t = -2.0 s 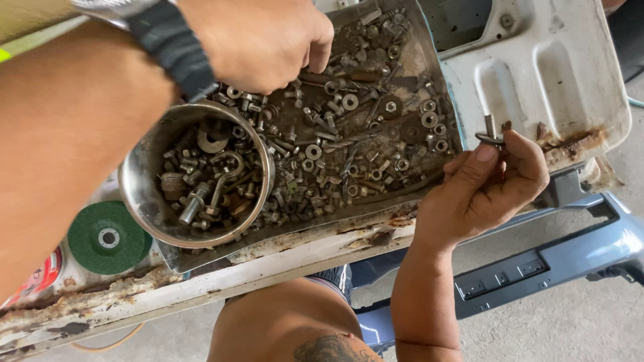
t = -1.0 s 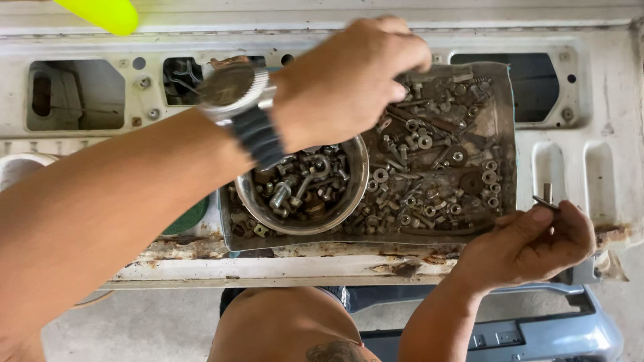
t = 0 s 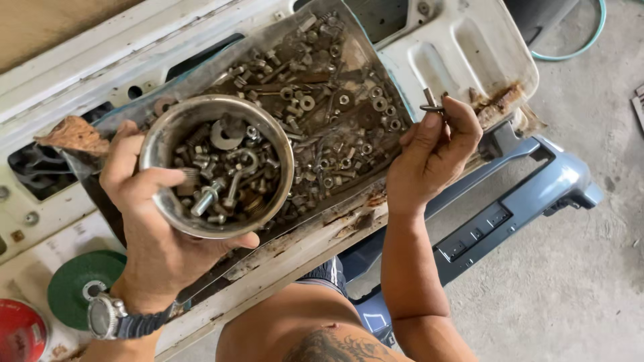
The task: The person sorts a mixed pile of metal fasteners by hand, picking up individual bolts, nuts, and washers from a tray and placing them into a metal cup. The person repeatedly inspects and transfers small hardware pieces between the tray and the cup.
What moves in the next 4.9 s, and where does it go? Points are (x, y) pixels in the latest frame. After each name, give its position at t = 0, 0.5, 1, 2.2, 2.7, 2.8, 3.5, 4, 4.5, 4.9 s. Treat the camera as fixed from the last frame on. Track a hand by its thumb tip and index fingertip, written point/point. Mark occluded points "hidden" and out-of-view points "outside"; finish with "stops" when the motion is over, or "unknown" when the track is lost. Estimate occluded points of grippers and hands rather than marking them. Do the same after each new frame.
stainless steel cup of fasteners: (216, 166) (268, 83) (207, 191) (191, 206) (183, 207) (187, 205) (141, 173) (170, 179) (172, 172) (148, 203)
bolt with wide washer: (432, 105) (415, 100) (417, 105) (420, 108) (421, 105) (420, 104) (427, 107) (432, 105) (424, 105) (427, 100)
left hand: (250, 236)/(174, 164) (297, 136)/(240, 131) (266, 189)/(197, 174) (205, 285)/(141, 274) (171, 273)/(140, 256) (136, 252)/(147, 248) (164, 229)/(164, 229) (165, 236)/(162, 240) (166, 237)/(172, 225) (198, 249)/(158, 212)
right hand: (437, 116)/(448, 103) (421, 111)/(426, 103) (423, 115)/(428, 107) (428, 118)/(435, 112) (428, 117)/(434, 110) (427, 117)/(433, 110) (433, 115)/(438, 110) (438, 115)/(441, 111) (430, 114)/(435, 108) (431, 110)/(438, 105)

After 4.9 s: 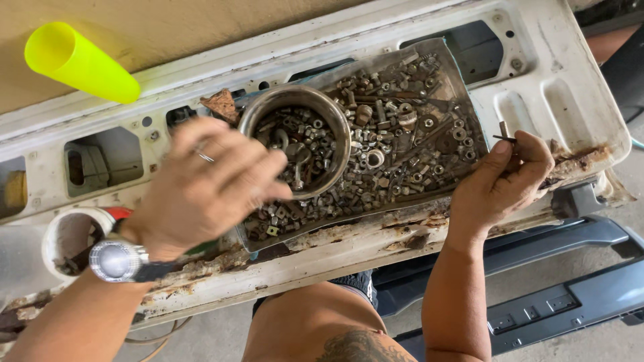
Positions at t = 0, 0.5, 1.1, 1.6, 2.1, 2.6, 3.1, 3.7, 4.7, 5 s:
bolt with wide washer: (504, 135) (508, 139) (503, 135) (502, 135) (494, 134) (487, 132) (490, 136) (456, 188) (453, 147) (421, 186)
silver hex nut: hidden hidden hidden hidden (251, 179) (239, 181) (254, 182) (433, 182) (432, 142) (413, 175)
left hand: (298, 187)/(286, 148) (304, 113)/(297, 131) (299, 111)/(295, 127) (306, 102)/(296, 118) (255, 179)/(239, 157) (231, 194)/(228, 163) (256, 190)/(245, 174) (419, 202)/(417, 177) (425, 160)/(430, 125) (407, 188)/(407, 158)
right hand: (507, 144)/(515, 141) (514, 145)/(521, 142) (507, 143)/(518, 136) (505, 144)/(517, 136) (495, 147)/(508, 141) (487, 140)/(499, 138) (490, 144)/(505, 138) (459, 205)/(463, 176) (450, 174)/(464, 144) (427, 207)/(430, 177)

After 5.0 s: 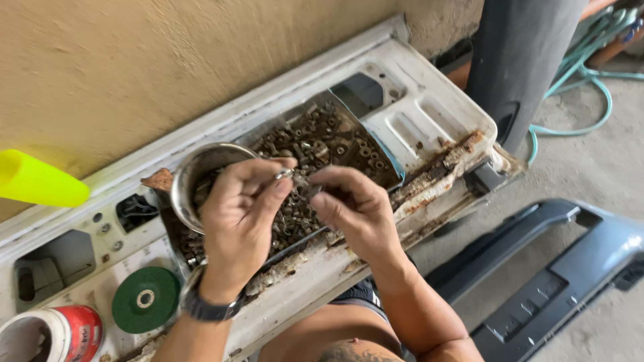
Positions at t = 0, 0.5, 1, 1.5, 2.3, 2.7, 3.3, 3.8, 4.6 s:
stainless steel cup of fasteners: (208, 184) (208, 184) (206, 197) (188, 173) (419, 115) (408, 118) stops
bolt with wide washer: (309, 188) (373, 235) (427, 152) (435, 153) (498, 238) (438, 209) (387, 206) (361, 215) (353, 225)
small steel nut: hidden hidden hidden hidden hidden hidden hidden (250, 195) (253, 212)
left hand: (287, 184)/(279, 164) (108, 265)/(111, 270) (197, 224)/(182, 223) (151, 179)/(156, 184) (389, 122)/(381, 124) (355, 89)/(352, 104) (278, 185)/(281, 196) (245, 195)/(259, 192) (245, 219)/(248, 219)
right hand: (317, 201)/(314, 181) (379, 241)/(380, 233) (425, 159)/(435, 153) (432, 159)/(442, 155) (491, 241)/(503, 243) (437, 218)/(447, 212) (387, 215)/(395, 206) (364, 224)/(371, 209) (357, 232)/(362, 219)

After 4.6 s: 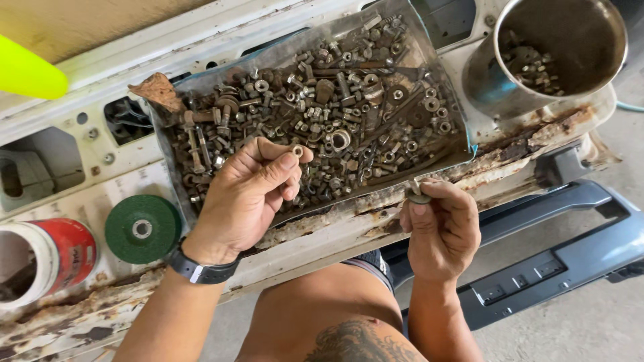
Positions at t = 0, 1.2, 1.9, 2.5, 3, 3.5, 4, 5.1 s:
bolt with wide washer: (418, 194) hidden hidden (568, 281) (440, 149) (432, 118) (450, 116) (348, 164)
small steel nut: (298, 151) (306, 155) (278, 157) (341, 189) hidden hidden hidden hidden
left hand: (286, 159)/(289, 159) (310, 164)/(305, 153) (285, 161)/(279, 151) (340, 194)/(335, 185) (371, 158)/(355, 114) (284, 177)/(279, 148) (319, 74)/(302, 80) (265, 181)/(267, 135)
right hand: (421, 204)/(432, 190) (490, 244)/(504, 235) (567, 308)/(591, 301) (550, 285)/(573, 276) (431, 154)/(442, 134) (428, 123)/(438, 108) (443, 120)/(457, 109) (294, 167)/(270, 160)

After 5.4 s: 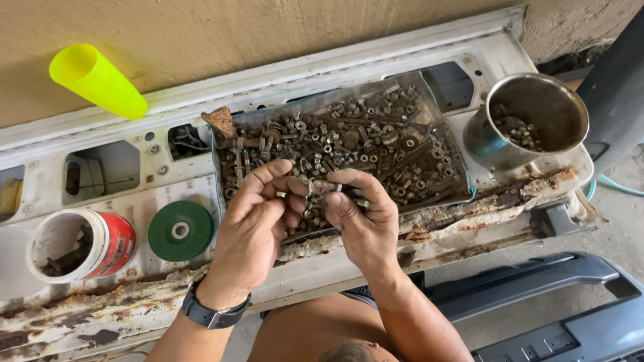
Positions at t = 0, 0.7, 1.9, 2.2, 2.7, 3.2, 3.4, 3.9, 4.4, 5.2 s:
bolt with wide washer: (350, 192) (342, 208) (334, 216) (332, 219) (337, 217) (340, 225) (344, 231) (358, 221) (366, 215) (352, 230)
steel flange nut: (311, 187) (302, 201) (311, 218) (311, 220) (304, 219) (317, 225) (325, 232) (309, 215) (325, 232) hidden
left hand: (281, 200)/(291, 164) (296, 209)/(299, 193) (309, 225)/(296, 198) (313, 228)/(296, 194) (308, 227)/(301, 214) (312, 234)/(313, 219) (319, 241)/(320, 229) (310, 226)/(310, 214) (335, 236)/(336, 230) (351, 253)/(353, 243)
right hand: (334, 196)/(334, 176) (319, 207)/(320, 191) (329, 217)/(324, 210) (331, 219)/(325, 209) (327, 223)/(334, 206) (334, 229)/(334, 213) (341, 236)/(342, 222) (377, 211)/(356, 210) (380, 202)/(360, 202) (363, 224)/(347, 220)

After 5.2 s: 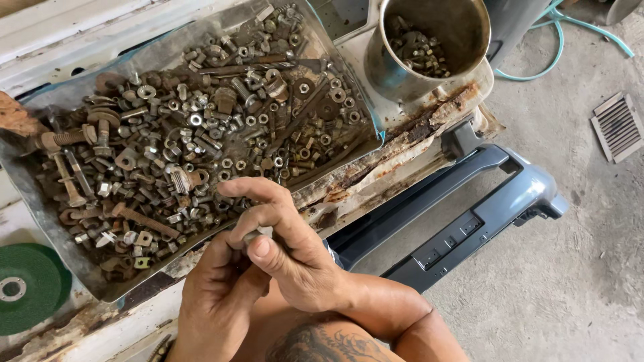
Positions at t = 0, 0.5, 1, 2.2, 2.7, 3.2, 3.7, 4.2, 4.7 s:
bolt with wide washer: (253, 240) (190, 222) hidden (210, 231) (120, 317) (120, 320) (110, 324) (99, 318) (105, 319)
small metal washer: hidden hidden hidden (216, 228) (122, 316) (126, 313) (125, 309) (115, 303) (123, 307)
left hand: (263, 260)/(263, 244) (188, 235)/(196, 207) (187, 234)/(203, 250) (220, 244)/(200, 223) (115, 336)/(126, 320) (119, 337)/(126, 322) (153, 313)/(108, 292) (134, 309)/(115, 283) (134, 317)/(115, 293)
right hand: (258, 247)/(237, 240) (389, 93)/(371, 84) (351, 88)/(353, 79) (230, 230)/(219, 213) (143, 320)/(113, 307) (150, 315)/(119, 298) (140, 300)/(140, 289) (143, 290)/(128, 291) (159, 317)/(158, 292)

